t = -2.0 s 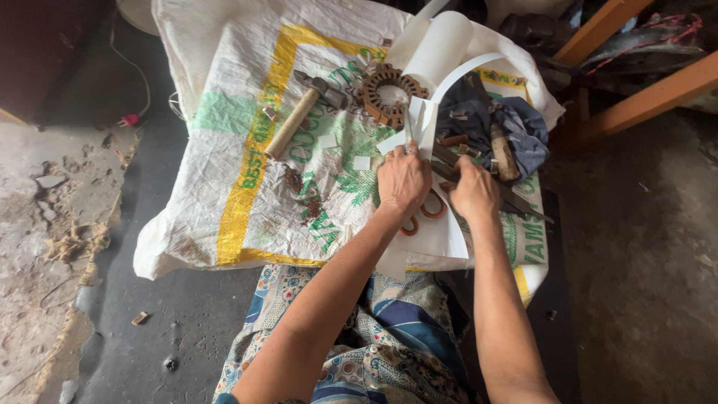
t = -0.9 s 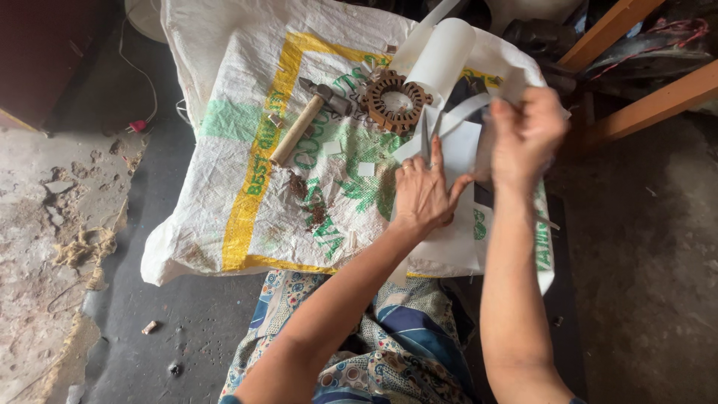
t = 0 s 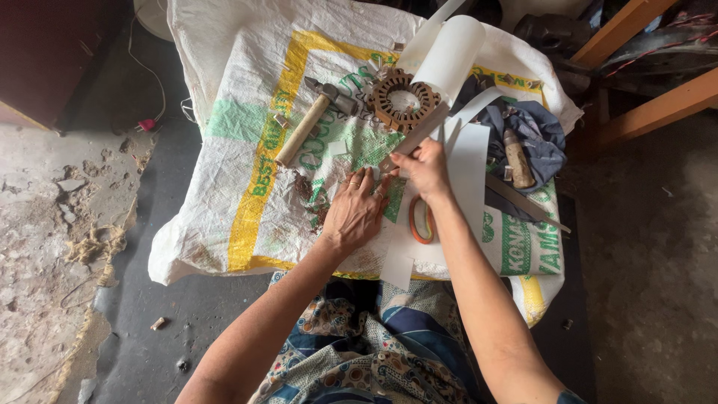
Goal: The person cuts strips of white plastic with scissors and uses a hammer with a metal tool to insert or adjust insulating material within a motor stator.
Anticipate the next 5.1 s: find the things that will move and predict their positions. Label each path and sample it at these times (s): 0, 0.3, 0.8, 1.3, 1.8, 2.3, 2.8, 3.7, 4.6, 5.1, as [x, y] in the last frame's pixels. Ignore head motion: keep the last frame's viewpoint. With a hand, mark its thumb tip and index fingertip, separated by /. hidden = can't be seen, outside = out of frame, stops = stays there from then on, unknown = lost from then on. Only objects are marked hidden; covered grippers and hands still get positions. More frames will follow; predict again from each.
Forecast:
flat metal ruler: [417, 135] [417, 135] [406, 133] [399, 127] [401, 125] [402, 123] [405, 174] [399, 191] [392, 201] [393, 178]
left hand: [386, 199]/[382, 173] [386, 200]/[380, 176] [384, 201]/[374, 187] [385, 198]/[374, 192] [387, 196]/[375, 186] [381, 190]/[379, 178] [375, 191]/[373, 137] [360, 182]/[364, 142] [362, 179]/[362, 138] [356, 180]/[365, 143]
right hand: [398, 152]/[400, 146] [394, 158]/[400, 146] [381, 166]/[392, 146] [378, 164]/[395, 149] [381, 157]/[393, 144] [384, 152]/[391, 138] [393, 174]/[390, 171] [387, 181]/[388, 177] [384, 184]/[387, 186] [382, 185]/[385, 178]

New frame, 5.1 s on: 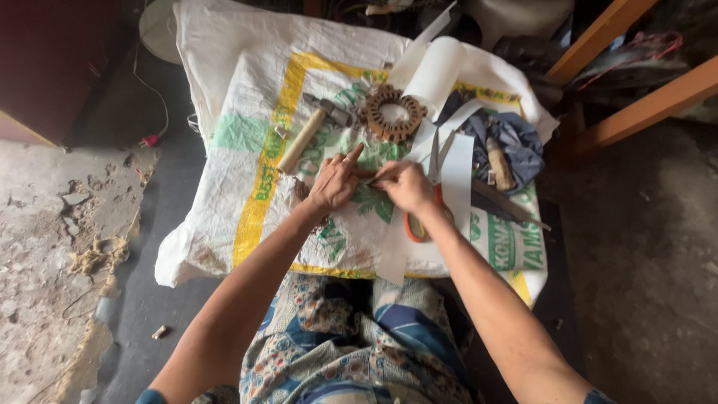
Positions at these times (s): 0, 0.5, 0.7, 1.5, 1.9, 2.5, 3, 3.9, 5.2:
flat metal ruler: [389, 174] [428, 139] stops
left hand: [354, 178]/[362, 142] [342, 167]/[344, 143] [346, 170]/[347, 154] [368, 166]/[370, 169] [374, 172]/[368, 169] [379, 174]/[372, 173] [382, 174]/[370, 176] [384, 176]/[376, 174] [380, 159]/[380, 162]
right hand: [379, 182]/[382, 176] [385, 167]/[374, 149] [370, 177]/[367, 168] [376, 170]/[377, 165] [379, 168]/[379, 164] [379, 170]/[379, 167] [380, 171]/[379, 168] [392, 169]/[389, 172] [386, 160]/[387, 164]

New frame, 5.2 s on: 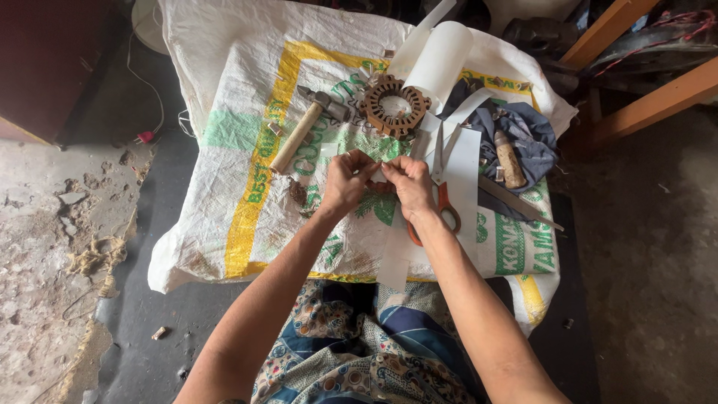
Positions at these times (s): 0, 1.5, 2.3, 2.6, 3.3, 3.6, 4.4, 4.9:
flat metal ruler: [418, 148] [418, 148] [411, 165] [422, 141] [400, 141] [395, 139] [378, 132] [376, 130]
small white plastic piece: [378, 174] [375, 172] [362, 174] [364, 175] [368, 180] [367, 179] [365, 177] [366, 174]
left hand: [374, 165]/[375, 167] [376, 157]/[374, 166] [356, 176]/[355, 168] [354, 188]/[354, 181] [355, 195]/[368, 180] stops
right hand: [381, 165]/[382, 169] [380, 167]/[379, 172] [405, 171]/[419, 178] [410, 146]/[420, 149] [383, 159]/[386, 157] [376, 163]/[387, 156] [366, 171]/[390, 159] [364, 166]/[384, 156]

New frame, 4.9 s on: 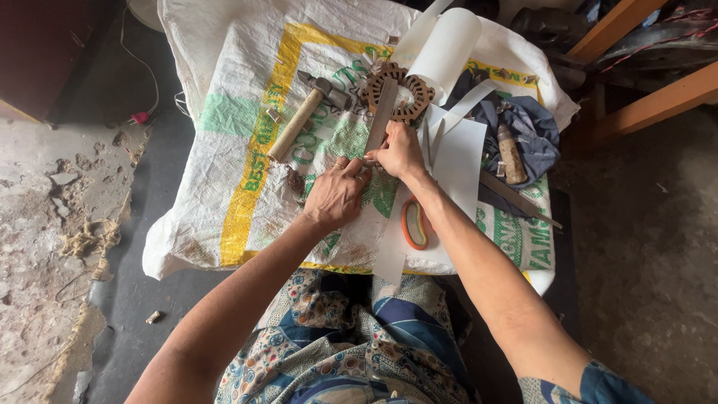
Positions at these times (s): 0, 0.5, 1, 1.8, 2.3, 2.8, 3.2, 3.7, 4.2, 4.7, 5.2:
flat metal ruler: [381, 117] [380, 116] [409, 117] [387, 162] [391, 186] [392, 179] [397, 184] [455, 131] [451, 139] [441, 134] [414, 140]
left hand: [356, 187]/[368, 173] [362, 187]/[366, 172] [362, 178]/[363, 137] [368, 182]/[367, 129] [360, 181]/[355, 132] [347, 179]/[354, 136] [347, 179]/[361, 143] [362, 188]/[361, 140] [365, 180]/[369, 161] [367, 175]/[366, 156] [366, 170]/[367, 167]
right hand: [366, 155]/[387, 146] [365, 147]/[385, 141] [379, 145]/[389, 140] [380, 165]/[375, 161] [374, 175]/[383, 173] [378, 175]/[379, 173] [381, 179]/[380, 178] [436, 157]/[444, 152] [426, 153]/[457, 148] [417, 148]/[422, 150] [384, 156]/[389, 150]

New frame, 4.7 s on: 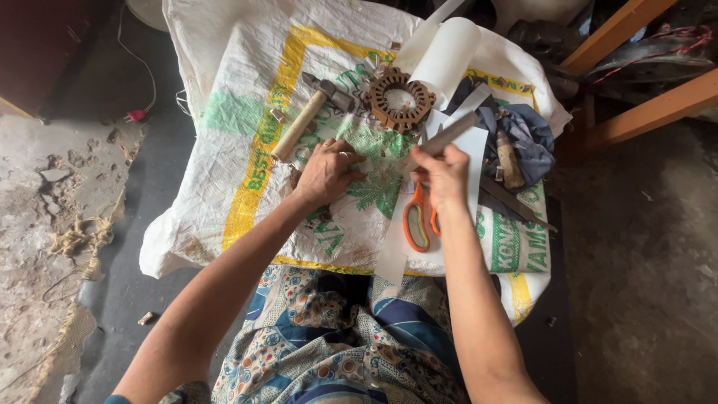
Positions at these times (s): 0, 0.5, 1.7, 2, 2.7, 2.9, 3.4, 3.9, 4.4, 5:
flat metal ruler: [440, 140] [414, 145] [414, 141] [413, 148] [381, 157] [382, 175] [395, 200] [404, 169] [388, 169] [377, 205]
right hand: [415, 153]/[420, 155] [383, 160]/[388, 154] [384, 159]/[387, 156] [383, 163]/[390, 161] [373, 169]/[380, 166] [378, 171]/[384, 173] [372, 183]/[384, 189] [381, 171]/[389, 172] [374, 171]/[386, 171] [364, 192]/[381, 193]

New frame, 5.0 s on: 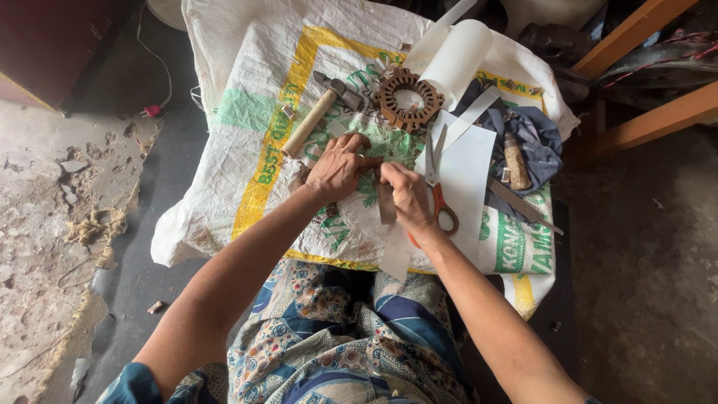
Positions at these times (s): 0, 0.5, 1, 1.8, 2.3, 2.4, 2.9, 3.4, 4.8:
flat metal ruler: [386, 200] [424, 157] [405, 155] [371, 193] [384, 172] [433, 135] [465, 156] stops
left hand: [363, 168]/[383, 160] [369, 167]/[383, 161] [369, 168]/[383, 161] [364, 172]/[369, 167] [367, 168]/[376, 159] [370, 170]/[380, 143] [373, 177]/[374, 154] [373, 160]/[379, 154] [379, 161]/[377, 157]
right hand: [373, 187]/[390, 188] [396, 161]/[406, 163] [384, 163]/[395, 163] [389, 176]/[383, 177] [380, 173]/[382, 169] [397, 156]/[399, 153] [384, 172]/[379, 161] [391, 162]/[381, 157] [389, 171]/[386, 158]

